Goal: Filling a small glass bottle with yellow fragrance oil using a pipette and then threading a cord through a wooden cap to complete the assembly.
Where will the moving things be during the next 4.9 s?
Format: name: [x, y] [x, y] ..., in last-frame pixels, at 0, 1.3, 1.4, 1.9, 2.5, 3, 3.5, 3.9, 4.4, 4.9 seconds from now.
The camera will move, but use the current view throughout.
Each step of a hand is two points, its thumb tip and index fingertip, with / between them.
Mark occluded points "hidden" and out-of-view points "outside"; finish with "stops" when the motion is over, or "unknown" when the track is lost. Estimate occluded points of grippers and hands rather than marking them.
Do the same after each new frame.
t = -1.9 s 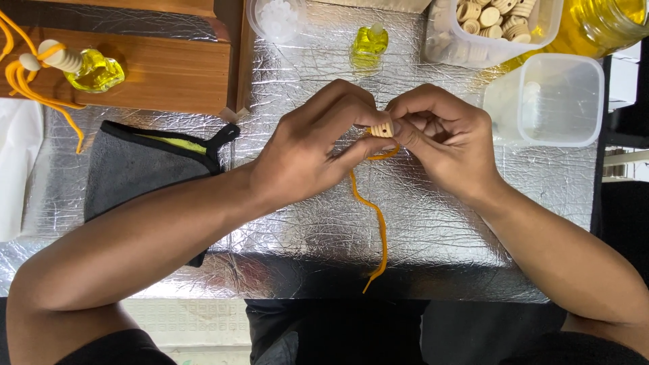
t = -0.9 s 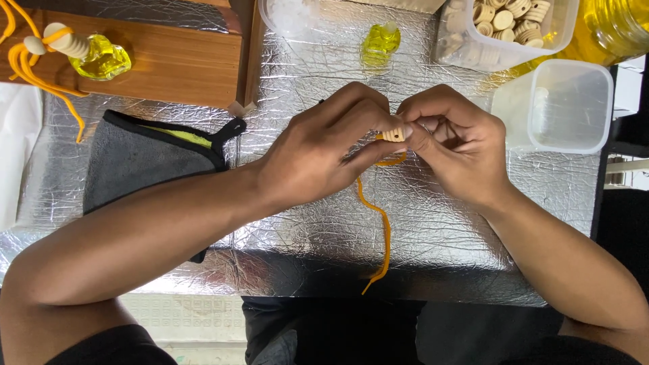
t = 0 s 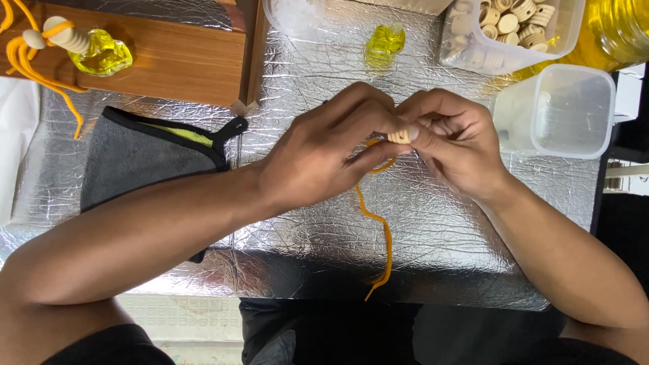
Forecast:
ribbed wooden cap: [400, 136] [399, 113] [400, 113] [396, 120] [405, 119] [399, 123] [424, 111] [416, 118] [405, 122] [419, 114]
orange cord: [373, 216] [377, 191] [376, 191] [375, 189] [415, 186] [420, 187] [440, 189] [438, 127] [424, 124] [400, 108]
left hand: [406, 151]/[401, 130] [381, 115]/[392, 104] [386, 119]/[395, 106] [383, 126]/[384, 117] [353, 97]/[359, 95] [390, 119]/[391, 116] [367, 92]/[374, 96] [392, 116]/[395, 120] [393, 120]/[394, 127] [379, 117]/[387, 126]
right hand: [405, 133]/[401, 118] [407, 121]/[408, 107] [404, 123]/[406, 108] [399, 129]/[402, 117] [406, 122]/[411, 118] [385, 148]/[400, 108] [410, 119]/[429, 104] [401, 127]/[418, 102] [399, 131]/[413, 103] [407, 122]/[426, 105]

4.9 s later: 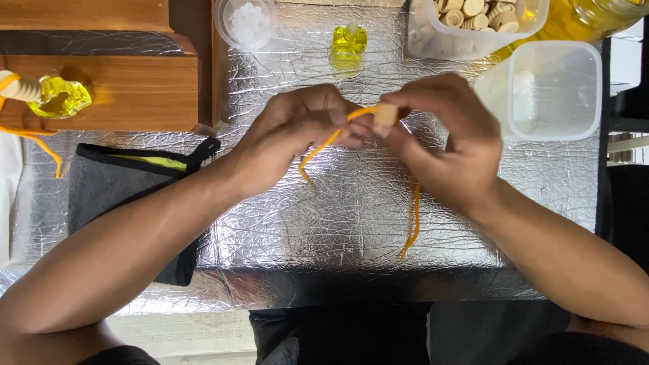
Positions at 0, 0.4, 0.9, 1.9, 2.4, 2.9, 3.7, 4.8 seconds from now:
ribbed wooden cap: [385, 115] [383, 115] [368, 140] [392, 80] [396, 73] [399, 64] [381, 66] [367, 35]
orange cord: [362, 112] [366, 115] [317, 174] [374, 128] [368, 143] [372, 140] [347, 114] [327, 119]
left hand: [337, 125]/[350, 133] [350, 132]/[351, 136] [348, 133]/[334, 162] [365, 190]/[376, 186] [352, 231]/[356, 233] [355, 232]/[362, 230] [329, 72]/[367, 86] [335, 77]/[341, 90]
right hand: [376, 124]/[390, 105] [381, 123]/[392, 99] [356, 153]/[372, 123] [385, 91]/[399, 72] [393, 86]/[403, 65] [401, 85]/[402, 57] [386, 81]/[389, 45] [376, 51]/[373, 18]

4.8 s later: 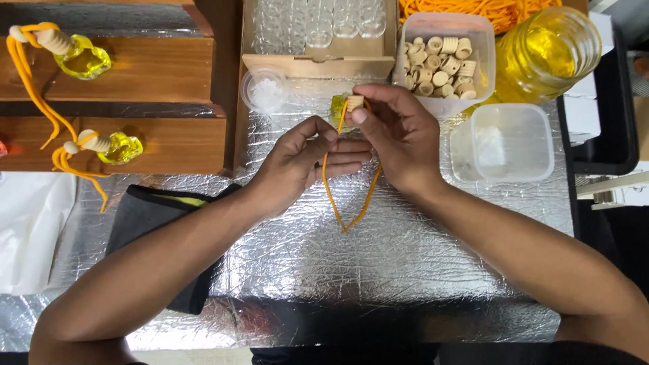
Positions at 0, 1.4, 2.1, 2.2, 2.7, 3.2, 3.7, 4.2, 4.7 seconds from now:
ribbed wooden cap: [355, 103] [349, 120] [384, 86] [384, 84] [389, 79] [384, 83] [340, 140] stops
orange cord: [326, 165] [334, 168] [366, 149] [365, 149] [362, 152] [360, 151] [319, 189] [306, 177] [319, 178]
left hand: [331, 134]/[336, 143] [336, 144]/[345, 149] [357, 210]/[368, 208] [357, 211]/[366, 209] [355, 232]/[359, 222] [360, 228]/[363, 223] [328, 146]/[332, 157] [321, 144]/[326, 159] [323, 151]/[334, 167]
right hand: [362, 115]/[359, 92] [359, 127]/[358, 104] [387, 97]/[392, 75] [385, 98]/[390, 75] [391, 90]/[397, 71] [384, 96]/[392, 76] [343, 153]/[343, 129] [345, 149]/[345, 125] [346, 150]/[348, 124]

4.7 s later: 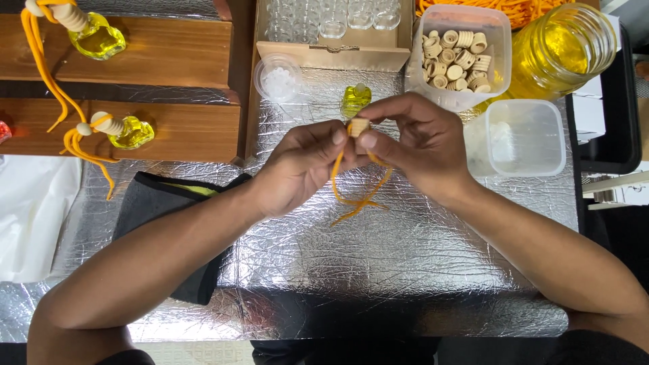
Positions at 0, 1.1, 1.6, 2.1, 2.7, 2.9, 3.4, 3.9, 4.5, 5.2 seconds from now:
ribbed wooden cap: [359, 127] [414, 62] [408, 63] [393, 82] [357, 127] [359, 123] [350, 143] [361, 133] [357, 136] [407, 76]
orange cord: [337, 167] [382, 137] [378, 140] [358, 132] [316, 175] [317, 174] [322, 171] [337, 172] [333, 172] [383, 140]
left hand: [343, 140]/[353, 157] [369, 215]/[379, 210] [370, 218]/[379, 207] [369, 180]/[389, 174] [342, 134]/[342, 154] [342, 134]/[338, 155] [331, 128]/[343, 154] [347, 148]/[352, 147] [343, 143]/[342, 155] [371, 205]/[381, 206]
right hand: [365, 140]/[368, 113] [410, 76]/[422, 54] [405, 75]/[416, 56] [394, 94]/[398, 76] [362, 138]/[362, 115] [364, 135]/[365, 110] [358, 154]/[357, 129] [364, 147]/[367, 121] [363, 152]/[366, 123] [407, 91]/[417, 69]

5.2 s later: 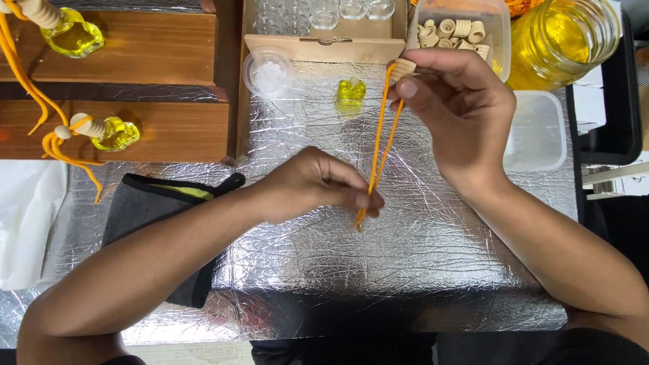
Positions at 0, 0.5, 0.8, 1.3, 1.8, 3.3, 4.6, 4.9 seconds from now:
ribbed wooden cap: [402, 69] [407, 60] [410, 54] [414, 48] [419, 43] hidden hidden hidden
orange cord: [378, 137] [377, 134] [379, 134] [382, 127] [386, 124] [347, 136] [347, 157] [357, 171]
left hand: [367, 204]/[377, 204] [366, 222]/[376, 208] [370, 224]/[377, 212] [371, 225]/[378, 216] [373, 227]/[373, 200] [363, 165]/[331, 144] [357, 167]/[359, 141] [350, 158]/[352, 151]
right hand: [402, 85]/[413, 62] [405, 73]/[416, 51] [407, 65]/[419, 48] [410, 63]/[425, 41] [417, 59]/[432, 30] [370, 155]/[360, 150] [364, 157]/[358, 146] [362, 156]/[367, 118]

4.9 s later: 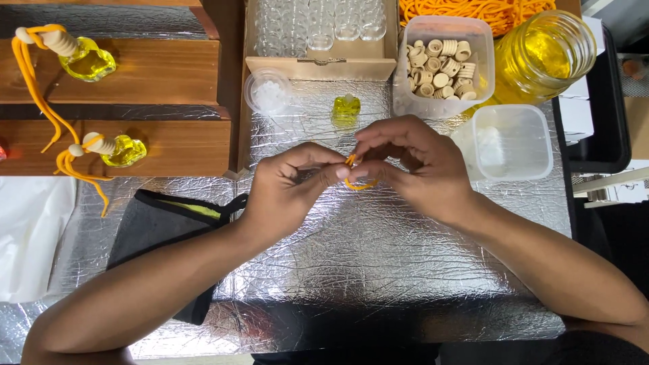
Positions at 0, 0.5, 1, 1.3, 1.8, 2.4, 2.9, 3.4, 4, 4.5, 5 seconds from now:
orange cord: [351, 182] [353, 182] [349, 183] [347, 186] [346, 184] [347, 184] [344, 190] [344, 189] [345, 186] [368, 167] [365, 166]
right hand: [356, 169]/[359, 133] [356, 161]/[353, 144] [358, 165]/[359, 129] [354, 166]/[349, 148] [357, 160]/[353, 147] [360, 159]/[353, 131] [356, 167]/[353, 150] [358, 166]/[358, 142] [360, 159]/[358, 154] [375, 145]/[374, 137] [441, 83]/[422, 92]

